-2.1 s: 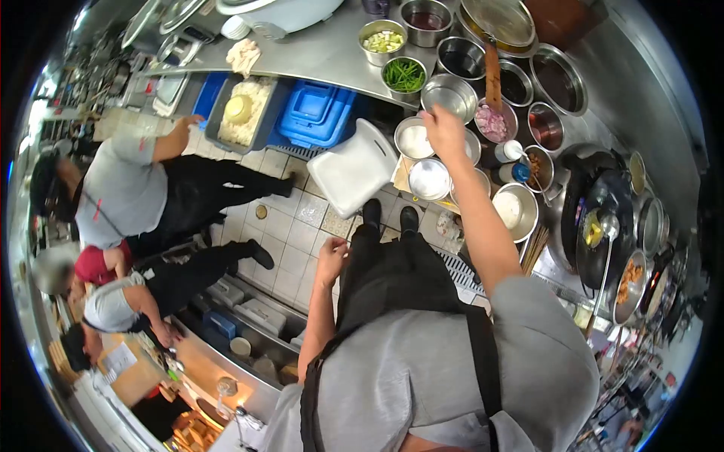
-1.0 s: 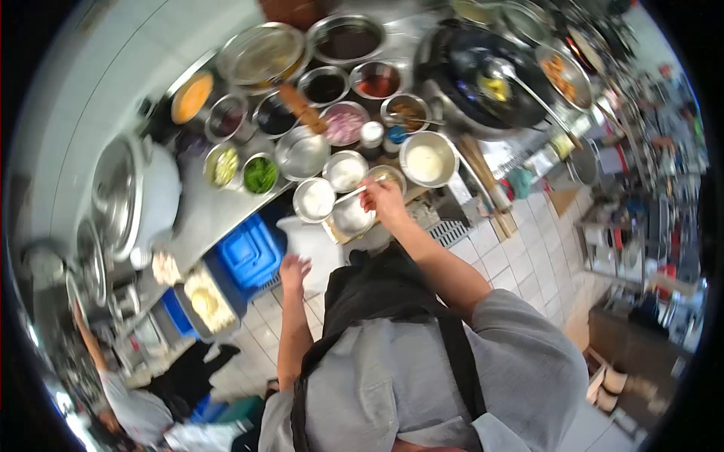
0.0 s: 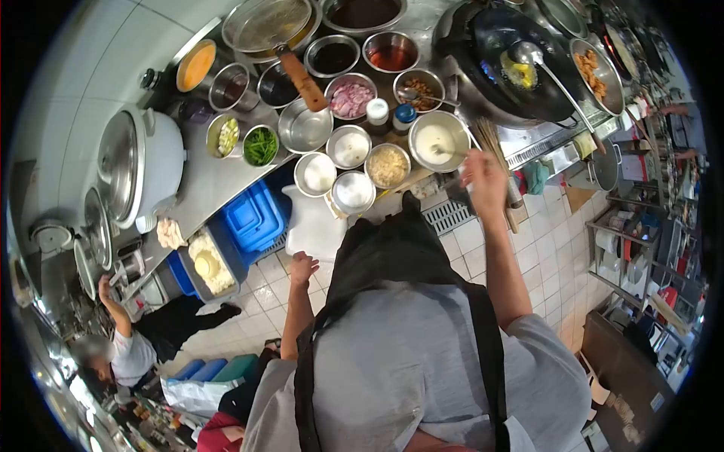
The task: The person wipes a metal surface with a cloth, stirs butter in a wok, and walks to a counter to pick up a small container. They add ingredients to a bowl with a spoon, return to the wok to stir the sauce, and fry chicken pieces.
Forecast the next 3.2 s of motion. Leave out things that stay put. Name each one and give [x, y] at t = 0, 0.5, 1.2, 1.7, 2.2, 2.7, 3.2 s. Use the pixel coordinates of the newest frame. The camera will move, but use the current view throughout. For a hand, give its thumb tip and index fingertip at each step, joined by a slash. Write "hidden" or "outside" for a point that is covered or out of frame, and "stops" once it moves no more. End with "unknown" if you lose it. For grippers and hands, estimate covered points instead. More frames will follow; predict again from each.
small metal spoon: [448, 151] [398, 176] [395, 174] [401, 170] [405, 171] [443, 144] hidden
left hand: [309, 258]/[309, 254] [303, 290]/[303, 288] [305, 290]/[305, 285] [315, 286]/[315, 284] [326, 290]/[324, 287] [330, 284]/[326, 280] [336, 278]/[338, 274]
right hand: [474, 155]/[468, 156] [412, 176]/[409, 175] [411, 172]/[405, 172] [418, 167]/[412, 169] [424, 164]/[415, 166] [482, 140]/[471, 141] [544, 118]/[536, 115]

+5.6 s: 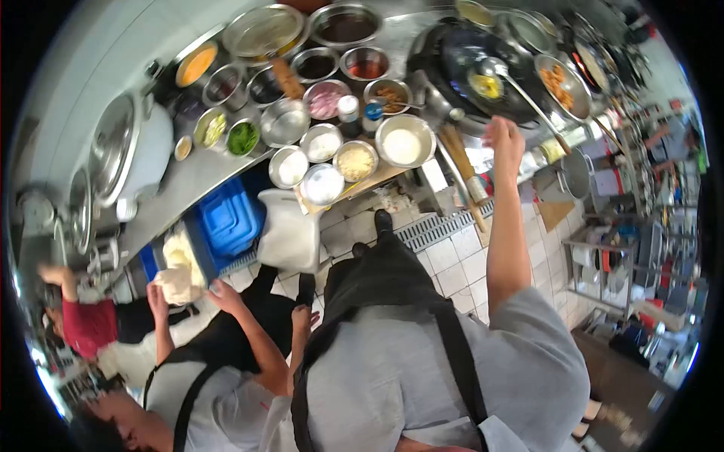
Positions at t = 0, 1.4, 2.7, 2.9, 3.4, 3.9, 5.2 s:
long metal ladle with wooden grip: [525, 97] [525, 97] [522, 102] [539, 108] [540, 105] [544, 110] [534, 87]
left hand: [267, 294]/[270, 289] [417, 301]/[408, 298] [523, 205]/[510, 206] [501, 238]/[494, 239] [485, 303]/[481, 302] [489, 279]/[490, 282] [259, 92]/[261, 106]
right hand: [501, 121]/[493, 120] [531, 204]/[531, 199] [554, 140]/[551, 136] [573, 146]/[568, 142] [568, 139]/[564, 136] [579, 147]/[574, 142] [537, 139]/[532, 135]

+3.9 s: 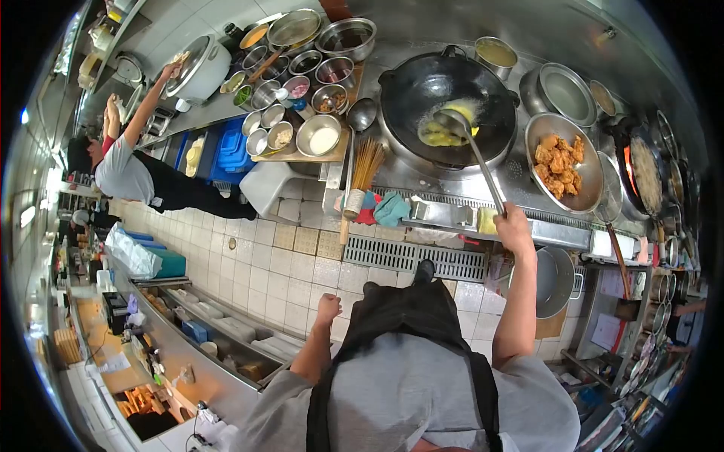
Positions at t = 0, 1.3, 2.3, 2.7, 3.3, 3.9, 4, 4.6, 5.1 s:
long metal ladle with wooden grip: [477, 155] [422, 106] [257, 65] [261, 77] [256, 78] [255, 72] [257, 71] [277, 68] [416, 111]
mesh strainer with wooden handle: [288, 37] [288, 37] [245, 21] [243, 26] [238, 31] [235, 32] [235, 31] [265, 31] [288, 35]
left hand: [339, 298]/[339, 301] [236, 72]/[245, 80] [204, 57]/[209, 60] [205, 62]/[211, 64] [203, 66]/[207, 69] [204, 66]/[210, 68] [205, 66]/[211, 69] [234, 60]/[239, 64] [242, 67]/[248, 74]
right hand: [494, 214]/[498, 208] [380, 157]/[387, 155] [237, 83]/[239, 86] [245, 93]/[249, 95] [241, 90]/[243, 91] [238, 87]/[241, 89] [239, 87]/[242, 89] [267, 91]/[257, 92] [390, 140]/[390, 144]

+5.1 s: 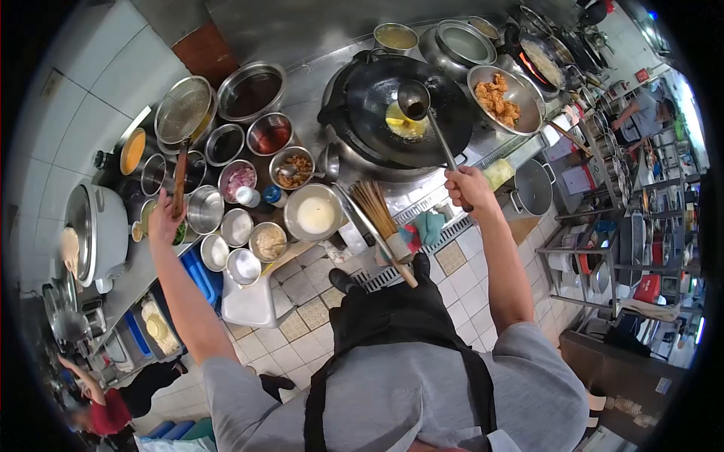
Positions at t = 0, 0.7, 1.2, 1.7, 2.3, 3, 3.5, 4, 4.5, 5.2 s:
long metal ladle with wooden grip: [437, 132] [489, 128] [506, 143] [502, 120] [492, 116] [497, 134] [486, 129] [493, 125] [494, 139] [496, 134]
left hand: [162, 193]/[173, 197] [431, 259]/[418, 253] [456, 278]/[445, 278] [445, 332]/[446, 336] [456, 297]/[452, 299] [449, 316]/[445, 317] [440, 317]/[442, 321] [432, 313]/[430, 316] [436, 315]/[436, 318] [438, 313]/[440, 316]
right hand: [449, 173]/[449, 176] [493, 167]/[485, 165] [506, 172]/[503, 173] [503, 157]/[496, 138] [499, 153]/[487, 135] [508, 171]/[495, 150] [494, 164]/[483, 143] [500, 162]/[491, 145] [504, 173]/[490, 161] [504, 165]/[492, 155]

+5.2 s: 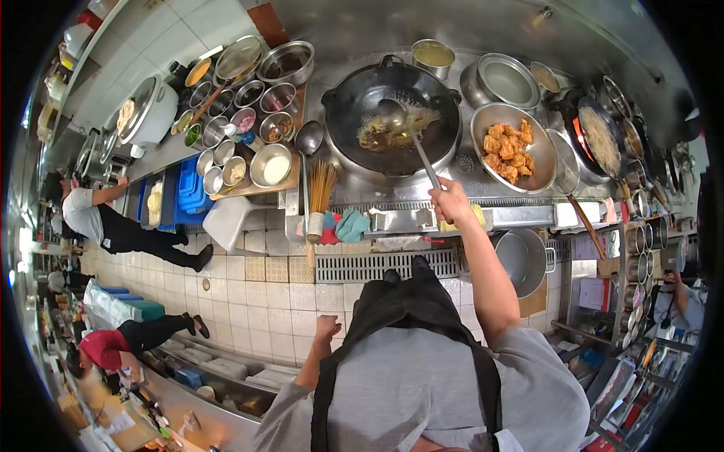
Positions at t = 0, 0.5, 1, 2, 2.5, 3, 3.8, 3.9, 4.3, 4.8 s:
long metal ladle with wooden grip: [419, 147] [420, 137] [425, 169] stops
ribbed jar of brown seasoning: hidden hidden hidden hidden hidden hidden [636, 376] [626, 378] [574, 371] [469, 282]
red jar lid: hidden hidden hidden hidden hidden hidden [619, 367] [608, 367] [548, 353] [385, 326]
left hand: [336, 315]/[336, 319] [349, 315]/[346, 316] [423, 300]/[419, 301] [653, 390]/[653, 389] unknown
right hand: [433, 191]/[433, 180] [437, 193]/[442, 172] [524, 319]/[527, 306] unknown

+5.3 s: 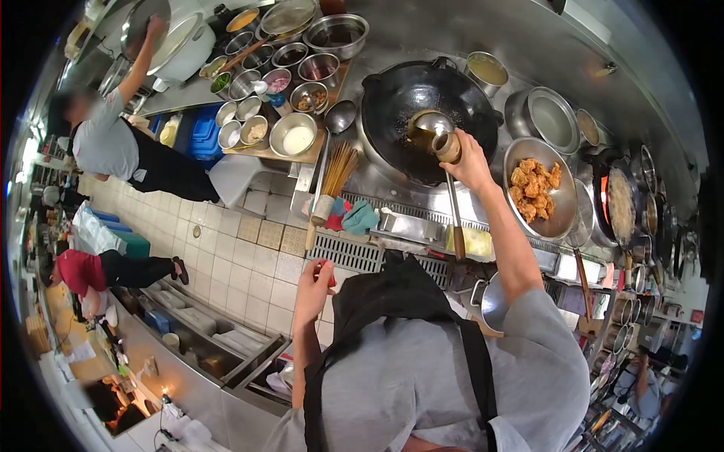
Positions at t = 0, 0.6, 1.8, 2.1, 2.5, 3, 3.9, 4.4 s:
ribbed jar of brown seasoning: [448, 147] [431, 124] [437, 142] [463, 153] [462, 319] [508, 449] outside hidden
red jar lid: [320, 272] [284, 201] [301, 227] [339, 247] [415, 299] [495, 415] outside hidden
left hand: [329, 263]/[328, 261] [296, 199]/[297, 198] [313, 230]/[310, 221] [349, 256]/[342, 238] [429, 289]/[417, 279] [489, 424]/[504, 404] outside outside
right hand: [444, 163]/[459, 128] [437, 148]/[452, 117] [439, 158]/[460, 132] [444, 164]/[471, 132] [433, 311]/[442, 280] [482, 428]/[490, 402] outside outside

